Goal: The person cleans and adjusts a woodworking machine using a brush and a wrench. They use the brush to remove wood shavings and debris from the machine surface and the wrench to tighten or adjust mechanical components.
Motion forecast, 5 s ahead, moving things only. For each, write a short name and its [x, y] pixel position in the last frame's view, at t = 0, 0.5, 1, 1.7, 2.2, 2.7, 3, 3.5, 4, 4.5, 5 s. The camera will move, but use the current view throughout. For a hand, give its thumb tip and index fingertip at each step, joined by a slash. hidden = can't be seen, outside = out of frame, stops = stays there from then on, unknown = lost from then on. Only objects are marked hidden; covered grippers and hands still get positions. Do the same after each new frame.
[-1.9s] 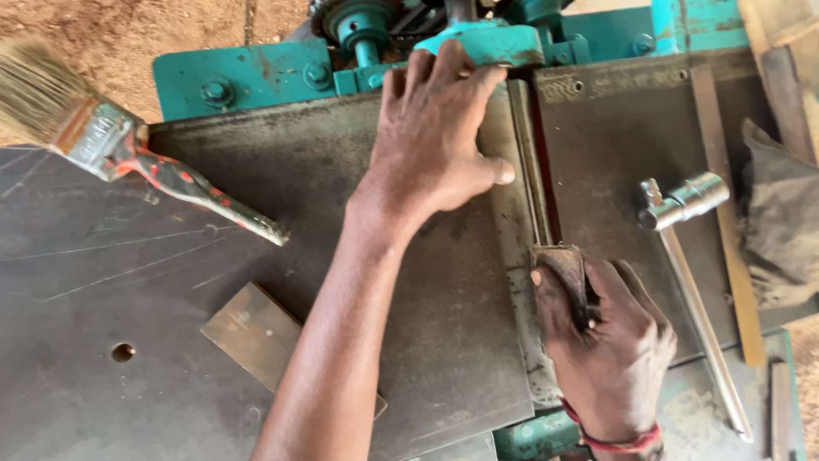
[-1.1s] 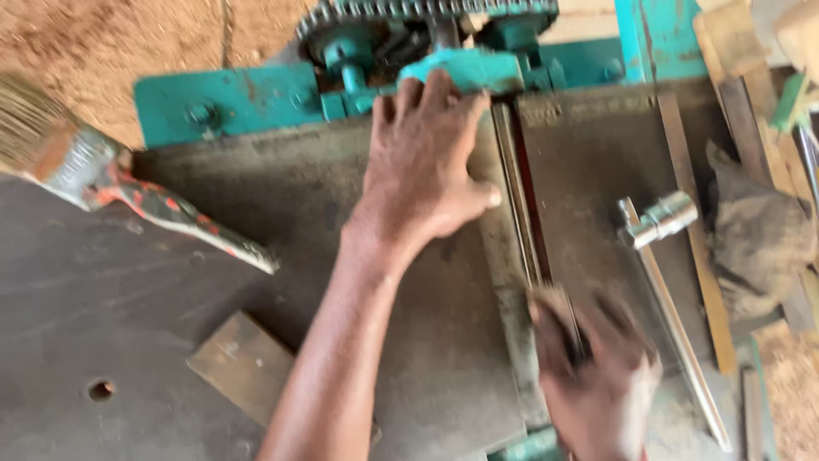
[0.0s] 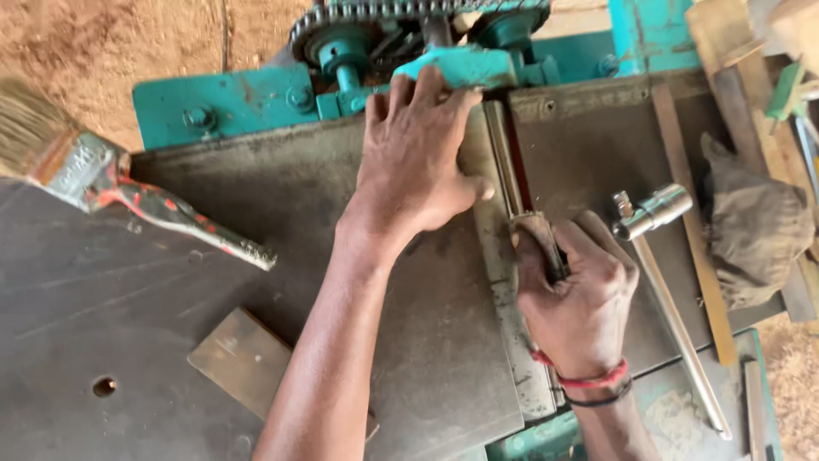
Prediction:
folded abrasive pad: [537, 239] [555, 293] [534, 212] [525, 185] [538, 212] [539, 231] [508, 111] [507, 114] [515, 143] [537, 245] [565, 335]
cylindrical steel cutter head: [504, 250] [515, 246] [505, 253] [503, 256] [508, 258] [507, 255] [518, 276] [517, 279] [512, 280] [503, 261] [515, 264]
left hand: [482, 190]/[471, 90] [480, 193]/[477, 85] [481, 192]/[473, 86] [488, 204]/[467, 99] [484, 192]/[475, 84] [476, 196]/[468, 85] [468, 180]/[473, 95] [467, 193]/[472, 96] [474, 190]/[477, 96] [473, 197]/[476, 99] [473, 197]/[476, 99]
right hand: [532, 243]/[530, 232] [538, 285]/[545, 259] [522, 221]/[521, 209] [526, 205]/[518, 186] [532, 212]/[529, 193] [521, 231]/[520, 211] [499, 136]/[509, 125] [498, 116]/[498, 98] [507, 157]/[516, 144] [531, 233]/[530, 224] [550, 329]/[548, 306]

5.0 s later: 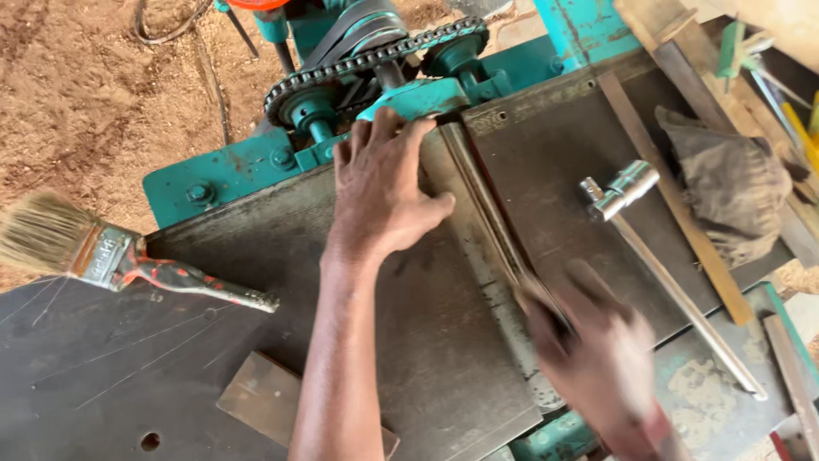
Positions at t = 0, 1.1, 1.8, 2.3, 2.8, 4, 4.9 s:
folded abrasive pad: [544, 305] [650, 401] [665, 422] stops
cylindrical steel cutter head: [494, 254] [502, 274] [498, 281] [501, 269] [501, 279] [505, 275] [502, 281]
left hand: [444, 203]/[426, 121] [468, 197]/[425, 136] [478, 199]/[435, 134] [480, 175]/[429, 124] [476, 175]/[431, 128] [461, 163]/[439, 123] [461, 158]/[441, 134]
right hand: [534, 303]/[527, 283] [649, 364]/[664, 342] outside outside outside outside outside

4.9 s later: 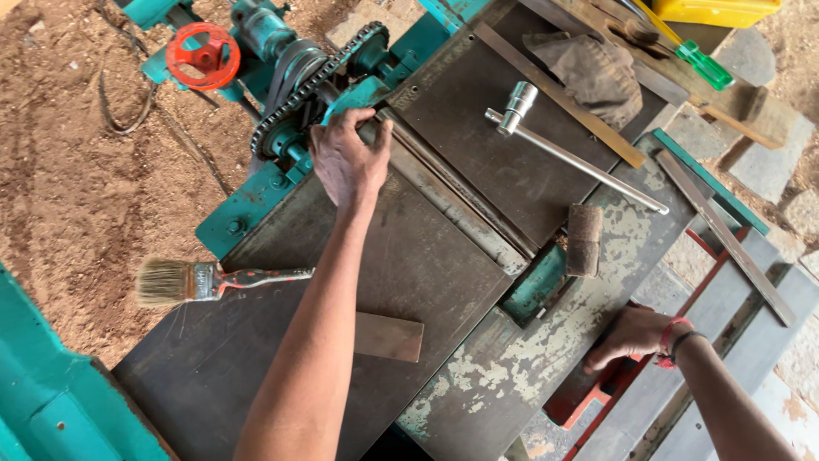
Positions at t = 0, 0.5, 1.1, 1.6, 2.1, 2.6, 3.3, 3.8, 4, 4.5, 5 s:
folded abrasive pad: [584, 241] [584, 241] [505, 241] [493, 240] [471, 220] [437, 189] [439, 181] [442, 186] [466, 205] [428, 175] [450, 193]
cylindrical steel cutter head: [452, 196] [454, 194] [438, 190] [435, 182] [428, 182] [418, 176] [423, 175] [424, 175] [429, 182] [418, 173] [427, 183]
right hand: [592, 371]/[593, 354] [638, 265]/[646, 260] [505, 247]/[502, 223] [496, 244]/[488, 225] [472, 235]/[462, 203] [452, 193]/[438, 175] [447, 187]/[438, 179] [448, 196]/[440, 183] [464, 206]/[454, 192] [439, 181]/[427, 169] [456, 202]/[448, 187]

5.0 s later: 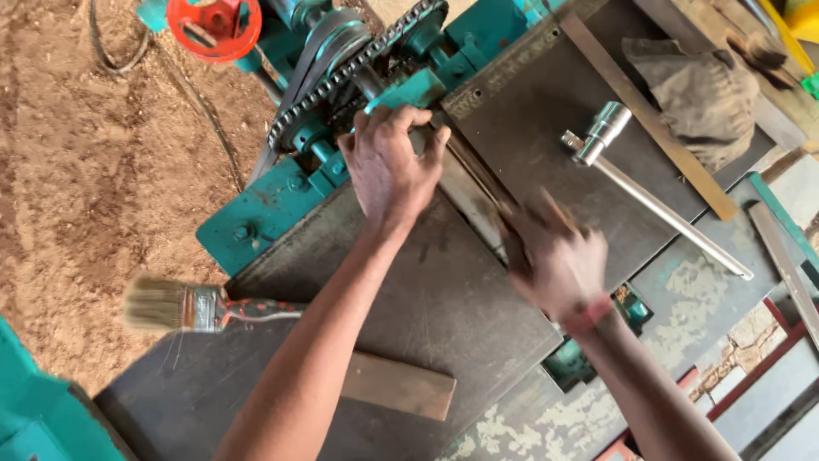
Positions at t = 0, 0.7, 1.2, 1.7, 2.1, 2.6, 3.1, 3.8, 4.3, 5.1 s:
folded abrasive pad: [512, 230] [482, 195] [459, 170] [466, 178] [457, 166] [483, 189] [435, 136] [477, 192] [499, 218] [520, 240]
cylindrical steel cutter head: [482, 210] [466, 195] [451, 189] [451, 185] [443, 181] [459, 182] [459, 211] [462, 200] [472, 208] [484, 217]
left hand: [445, 130]/[425, 117] [443, 135]/[421, 118] [430, 115]/[419, 133] [405, 108]/[409, 100] [410, 118]/[397, 82] [405, 107]/[405, 87] [401, 108]/[403, 90] [438, 140]/[419, 102] [438, 141]/[422, 103] [442, 140]/[431, 107]
right hand: [517, 241]/[510, 222] [489, 207]/[490, 198] [467, 181]/[474, 173] [466, 184]/[467, 168] [451, 167]/[465, 164] [479, 181]/[472, 167] [433, 146]/[433, 124] [488, 209]/[495, 204] [505, 228]/[508, 225] [529, 244]/[524, 232]

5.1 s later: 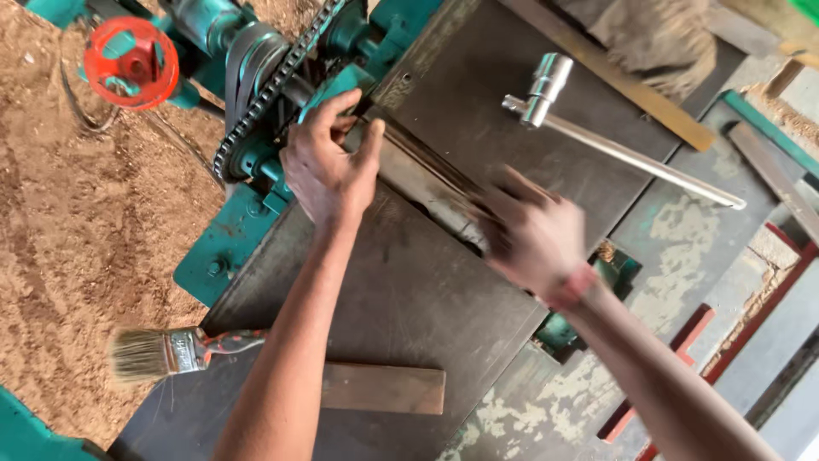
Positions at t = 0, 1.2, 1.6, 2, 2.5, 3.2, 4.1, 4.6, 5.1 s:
folded abrasive pad: [481, 211] [517, 242] [423, 169] [487, 212] [541, 252] [679, 330] [595, 281] [577, 242] [561, 243]
cylindrical steel cutter head: [439, 195] [451, 203] [408, 179] [442, 196] [455, 210] [469, 219] [467, 209] [466, 210] [458, 213]
left hand: [379, 125]/[357, 95] [374, 126]/[364, 116] [374, 124]/[364, 116] [378, 127]/[367, 121] [379, 126]/[370, 120] [381, 130]/[370, 122] [385, 126]/[358, 119] [382, 133]/[356, 127] [383, 134]/[348, 127]
right hand: [491, 214]/[484, 202] [518, 242]/[508, 230] [441, 187]/[445, 180] [491, 215]/[483, 196] [527, 243]/[517, 226] [670, 322]/[671, 302] [569, 278]/[603, 266] [528, 248]/[587, 244] [519, 244]/[577, 241]

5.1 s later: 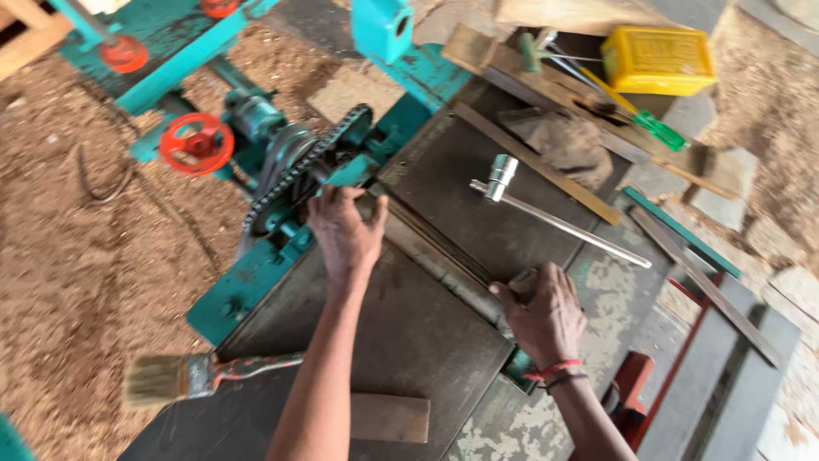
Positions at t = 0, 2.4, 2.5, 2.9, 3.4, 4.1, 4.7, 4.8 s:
folded abrasive pad: [523, 284] hidden hidden [525, 319] [502, 300] [489, 292] [479, 282] [472, 275]
cylindrical steel cutter head: [443, 261] hidden [421, 254] [441, 271] [440, 268] [439, 260] [435, 255] [435, 253]
right hand: [492, 286]/[535, 283] [494, 318]/[497, 284] [505, 335]/[509, 297] [521, 324]/[520, 304] [501, 300]/[499, 285] [486, 284]/[482, 283] [475, 273]/[467, 267] [472, 272]/[470, 269]

